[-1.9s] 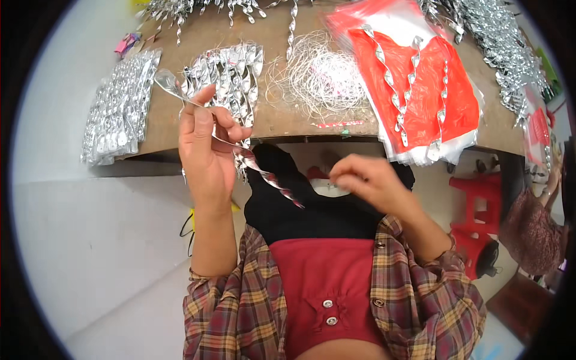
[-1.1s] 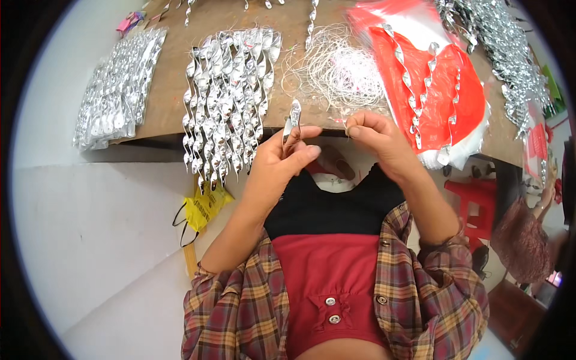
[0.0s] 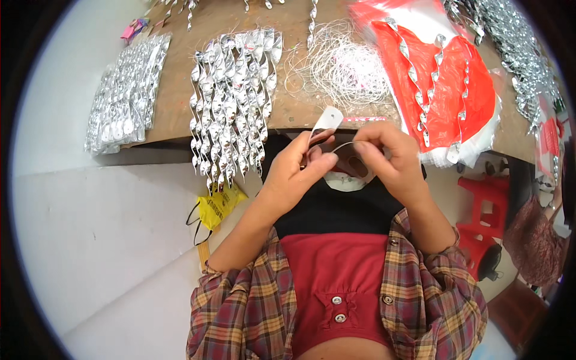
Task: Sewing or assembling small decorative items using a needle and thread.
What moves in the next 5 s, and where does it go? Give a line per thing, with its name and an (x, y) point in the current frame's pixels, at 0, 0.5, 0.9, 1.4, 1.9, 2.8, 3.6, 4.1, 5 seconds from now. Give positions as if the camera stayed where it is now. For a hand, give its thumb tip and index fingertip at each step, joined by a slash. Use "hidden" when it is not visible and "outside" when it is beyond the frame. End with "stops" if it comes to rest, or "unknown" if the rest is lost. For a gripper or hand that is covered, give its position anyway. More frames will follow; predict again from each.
silver twisted spiral strip: (320, 129) (332, 135) (330, 134) (330, 134) (323, 160) hidden (298, 169) (293, 172) (295, 186)
short thin silver string: (343, 145) (348, 139) (346, 139) (345, 139) (346, 145) hidden (339, 155) (319, 178) (327, 174)
left hand: (329, 155)/(334, 141) (335, 165)/(332, 146) (332, 165)/(327, 143) (332, 166)/(327, 142) (334, 174)/(332, 148) (349, 145)/(350, 134) (295, 181)/(292, 174) (294, 184)/(299, 163) (294, 197)/(301, 183)
right hand: (360, 145)/(359, 144) (368, 135)/(369, 136) (369, 135)/(369, 136) (369, 136)/(369, 137) (362, 137)/(360, 136) (357, 142)/(350, 137) (374, 128)/(363, 130) (337, 146)/(329, 156) (348, 165)/(343, 171)

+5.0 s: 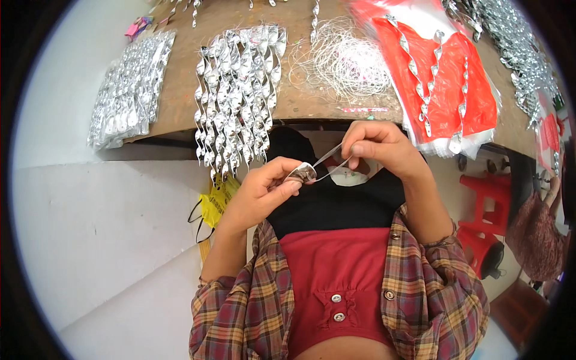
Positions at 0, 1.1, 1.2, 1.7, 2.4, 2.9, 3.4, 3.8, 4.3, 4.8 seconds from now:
silver twisted spiral strip: (300, 175) (255, 199) (255, 199) (271, 179) (274, 166) stops
short thin silver string: (331, 162) (332, 146) (334, 145) (348, 139) (341, 141) (340, 137) (339, 137) (336, 140) (342, 145) (342, 143)
left hand: (298, 185)/(305, 172) (317, 134)/(324, 133) (322, 138)/(328, 135) (340, 149)/(344, 143) (335, 148)/(337, 145) (331, 141)/(336, 138) (332, 143)/(335, 142) (334, 146)/(333, 145) (335, 146)/(337, 147) (337, 151)/(338, 151)
right hand: (352, 152)/(347, 158) (350, 140)/(344, 136) (349, 139)/(343, 136) (356, 134)/(349, 133) (352, 143)/(348, 135) (348, 139)/(345, 138) (350, 140)/(347, 136) (344, 139)/(342, 132) (353, 144)/(352, 146) (352, 135)/(351, 134)

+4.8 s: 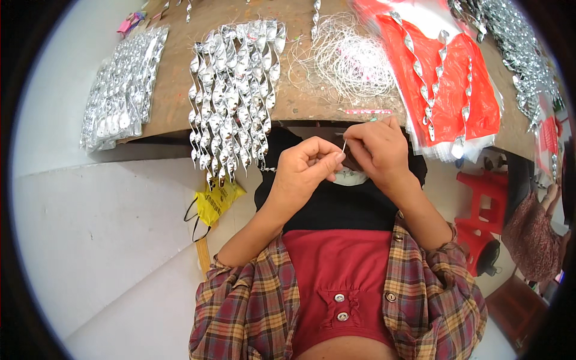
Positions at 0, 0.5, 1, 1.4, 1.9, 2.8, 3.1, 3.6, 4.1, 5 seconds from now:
short thin silver string: (344, 147) (339, 138) (342, 144) (334, 142) (335, 142) (333, 143) (336, 145) (342, 148) (341, 143) (361, 136)
left hand: (338, 155)/(340, 154) (332, 145)/(337, 141) (335, 146)/(337, 147) (328, 146)/(327, 145) (329, 145)/(332, 144) (331, 150)/(333, 148) (327, 144)/(328, 142) (329, 146)/(332, 146) (332, 145)/(334, 145) (349, 171)/(359, 157)
right hand: (354, 139)/(353, 137) (349, 142)/(347, 145) (354, 138)/(351, 135) (345, 142)/(346, 135) (346, 144)/(346, 142) (344, 144)/(343, 136) (343, 140)/(344, 135) (350, 140)/(348, 131) (353, 140)/(352, 137) (369, 114)/(367, 111)

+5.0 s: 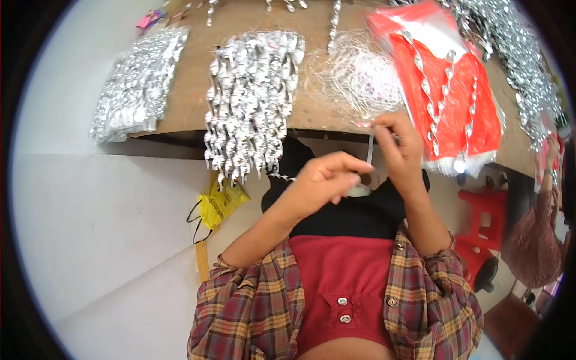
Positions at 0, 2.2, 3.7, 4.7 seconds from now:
silver twisted spiral strip: hidden (294, 142) (364, 117) (357, 119)
left hand: (358, 181)/(368, 169) (245, 78)/(260, 61) (360, 133)/(367, 118) (356, 141)/(354, 114)
right hand: (379, 128)/(378, 126) (362, 206)/(364, 203) (392, 129)/(392, 115) (383, 127)/(383, 112)

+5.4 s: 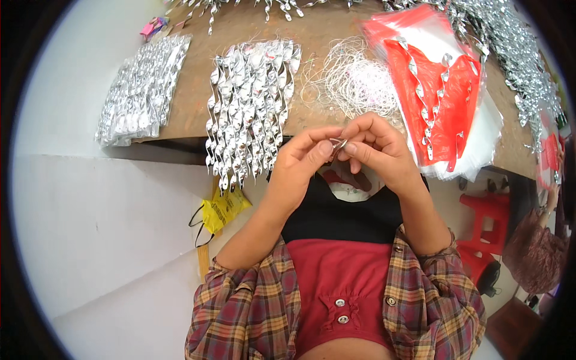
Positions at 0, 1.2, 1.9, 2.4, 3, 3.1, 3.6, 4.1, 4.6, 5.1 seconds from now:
silver twisted spiral strip: (337, 148) (301, 171) (320, 213) (260, 209) (271, 181) (270, 181) (267, 180) hidden hidden hidden
silver twisted spiral strip: (465, 117) (465, 117) (465, 117) (465, 117) (465, 117) (465, 117) (465, 117) (465, 117) (470, 119) (477, 131)
short thin silver string: (338, 142) (330, 144) (326, 173) (350, 144) (340, 152) (339, 149) (337, 150) (346, 154) (347, 158) (344, 160)
left hand: (331, 147)/(339, 129) (299, 182)/(308, 156) (316, 207)/(324, 190) (337, 158)/(342, 156) (333, 158)/(335, 157) (333, 158)/(335, 155) (325, 155)/(328, 148) (329, 163)/(332, 160) stops
right hand: (352, 145)/(347, 134) (352, 116)/(349, 120) (333, 142)/(331, 142) (361, 132)/(355, 120) (351, 152)/(344, 144) (349, 151)/(345, 143) (341, 151)/(338, 147) (369, 148)/(370, 141) (464, 141)/(469, 132) (482, 149)/(488, 143)

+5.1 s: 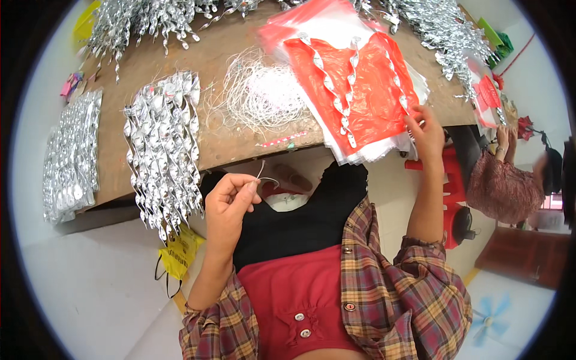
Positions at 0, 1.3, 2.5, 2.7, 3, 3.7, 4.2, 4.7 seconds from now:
silver twisted spiral strip: (402, 101) (386, 102) stops
right hand: (413, 116)/(417, 109) (268, 175)/(265, 172) (271, 176)/(271, 172) (273, 176)/(272, 173) (271, 178)/(271, 172) (272, 175)/(271, 171) (269, 167)/(267, 169) (265, 172)/(265, 171)

